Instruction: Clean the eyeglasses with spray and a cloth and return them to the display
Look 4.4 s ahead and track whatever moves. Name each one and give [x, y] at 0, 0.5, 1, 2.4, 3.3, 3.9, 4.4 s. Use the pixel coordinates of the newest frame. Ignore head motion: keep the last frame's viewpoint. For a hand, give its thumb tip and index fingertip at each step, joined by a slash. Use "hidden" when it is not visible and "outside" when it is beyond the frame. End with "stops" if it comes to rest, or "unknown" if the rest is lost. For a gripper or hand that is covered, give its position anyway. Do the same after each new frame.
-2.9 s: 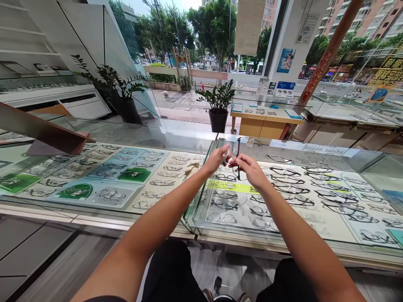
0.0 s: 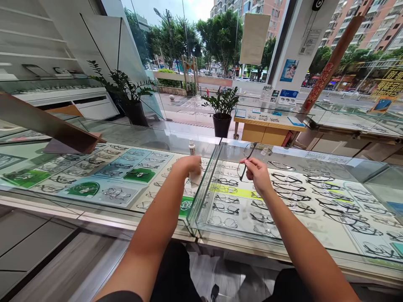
beige cleaning cloth: [195, 174] [213, 165] [233, 162] [245, 171] [246, 169] [246, 173] [247, 172]
left hand: [198, 176]/[200, 167] [217, 153]/[210, 159] [234, 151]/[230, 155] [246, 164]/[241, 170] [251, 167]/[247, 169] [249, 170]/[252, 163] [250, 170]/[252, 164]
right hand: [245, 161]/[241, 164] [242, 162]/[238, 168] [243, 162]/[240, 167] [251, 157]/[246, 159] stops

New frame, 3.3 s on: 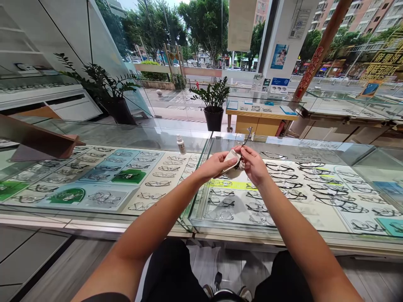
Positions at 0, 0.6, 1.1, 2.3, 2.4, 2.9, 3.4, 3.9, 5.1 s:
dark-framed eyeglasses: [242, 153] [241, 154] [242, 155] [240, 155] [240, 155] [240, 155] [238, 153] [231, 151] [233, 148]
beige cleaning cloth: [232, 162] [233, 166] [233, 165] [231, 164] [231, 165] [231, 167] [229, 162] [221, 159] [230, 156]
left hand: [240, 160]/[238, 162] [238, 163]/[242, 155] [239, 162]/[242, 156] [237, 163]/[236, 158] [238, 163]/[237, 160] [237, 165]/[236, 161] [234, 158]/[235, 157] [230, 152]/[228, 150] [231, 155]/[224, 152]

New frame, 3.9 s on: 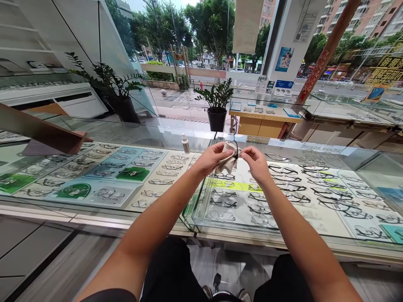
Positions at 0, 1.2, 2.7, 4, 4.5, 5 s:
beige cleaning cloth: [227, 159] [235, 156] [239, 166] [231, 159] stops
left hand: [235, 152]/[233, 150] [236, 155]/[229, 152] [245, 160]/[242, 159] [232, 144]/[236, 152] [225, 138]/[232, 144] [234, 148]/[235, 149]
right hand: [240, 153]/[241, 156] [245, 152]/[242, 152] [242, 149]/[239, 151] [248, 147]/[244, 146] [241, 152]/[238, 154] [232, 160]/[230, 166]

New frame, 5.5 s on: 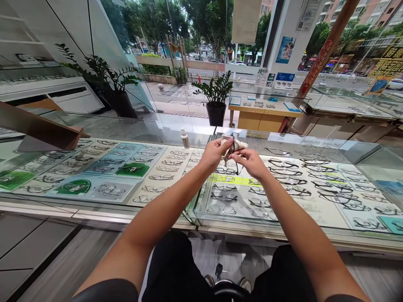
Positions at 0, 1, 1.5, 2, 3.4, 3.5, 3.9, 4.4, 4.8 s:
dark-framed eyeglasses: [234, 153] [240, 140] [238, 145] [240, 137] [238, 136] [236, 136] [237, 135] [240, 135] [240, 133]
beige cleaning cloth: [230, 147] [202, 150] [187, 152] stops
left hand: [234, 139]/[233, 146] [216, 151]/[213, 142] [239, 154]/[234, 133] [232, 142]/[220, 127] [230, 139]/[214, 128] [230, 140]/[214, 128] [231, 142]/[212, 128] [231, 141]/[217, 127] [231, 140]/[217, 123]
right hand: [230, 155]/[228, 160] [246, 145]/[245, 151] [246, 148]/[245, 156] [251, 145]/[263, 127] [248, 142]/[258, 130] [248, 142]/[257, 131] [250, 144]/[258, 131] [252, 145]/[265, 131] [251, 143]/[264, 128]

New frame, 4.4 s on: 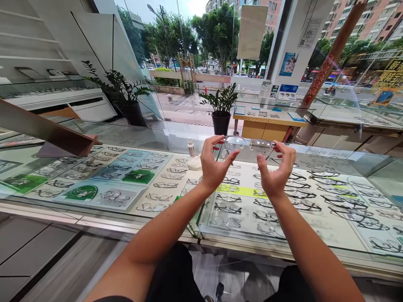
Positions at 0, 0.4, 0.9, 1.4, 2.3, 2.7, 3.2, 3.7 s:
dark-framed eyeglasses: [247, 146] [247, 144] [245, 144] [246, 144] [248, 149] [247, 154] [245, 160] [247, 152]
left hand: [238, 152]/[225, 138] [238, 151]/[225, 134] [238, 152]/[223, 136] [238, 152]/[224, 134] [242, 156]/[229, 139] [244, 161]/[240, 140] [243, 165]/[242, 141] [246, 158]/[244, 160]
right hand: [259, 156]/[272, 143] [259, 155]/[271, 140] [257, 154]/[267, 139] [257, 157]/[275, 138] [272, 146]/[265, 145] [252, 156]/[251, 160] [249, 162]/[248, 163] [250, 156]/[248, 158]

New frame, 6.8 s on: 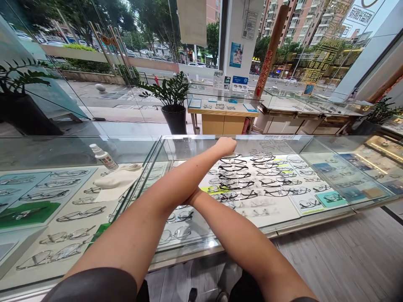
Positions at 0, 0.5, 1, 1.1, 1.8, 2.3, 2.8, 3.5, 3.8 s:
dark-framed eyeglasses: hidden hidden [225, 129] [207, 126] [168, 162] [167, 163] [169, 161] [168, 159] [144, 152]
left hand: [229, 154]/[232, 153] [229, 154]/[230, 153] [227, 131]/[222, 132] [211, 128]/[206, 131] [167, 166]/[168, 166] [163, 162]/[169, 164] [166, 165]/[170, 167] [158, 160]/[161, 162] [148, 155]/[153, 156]

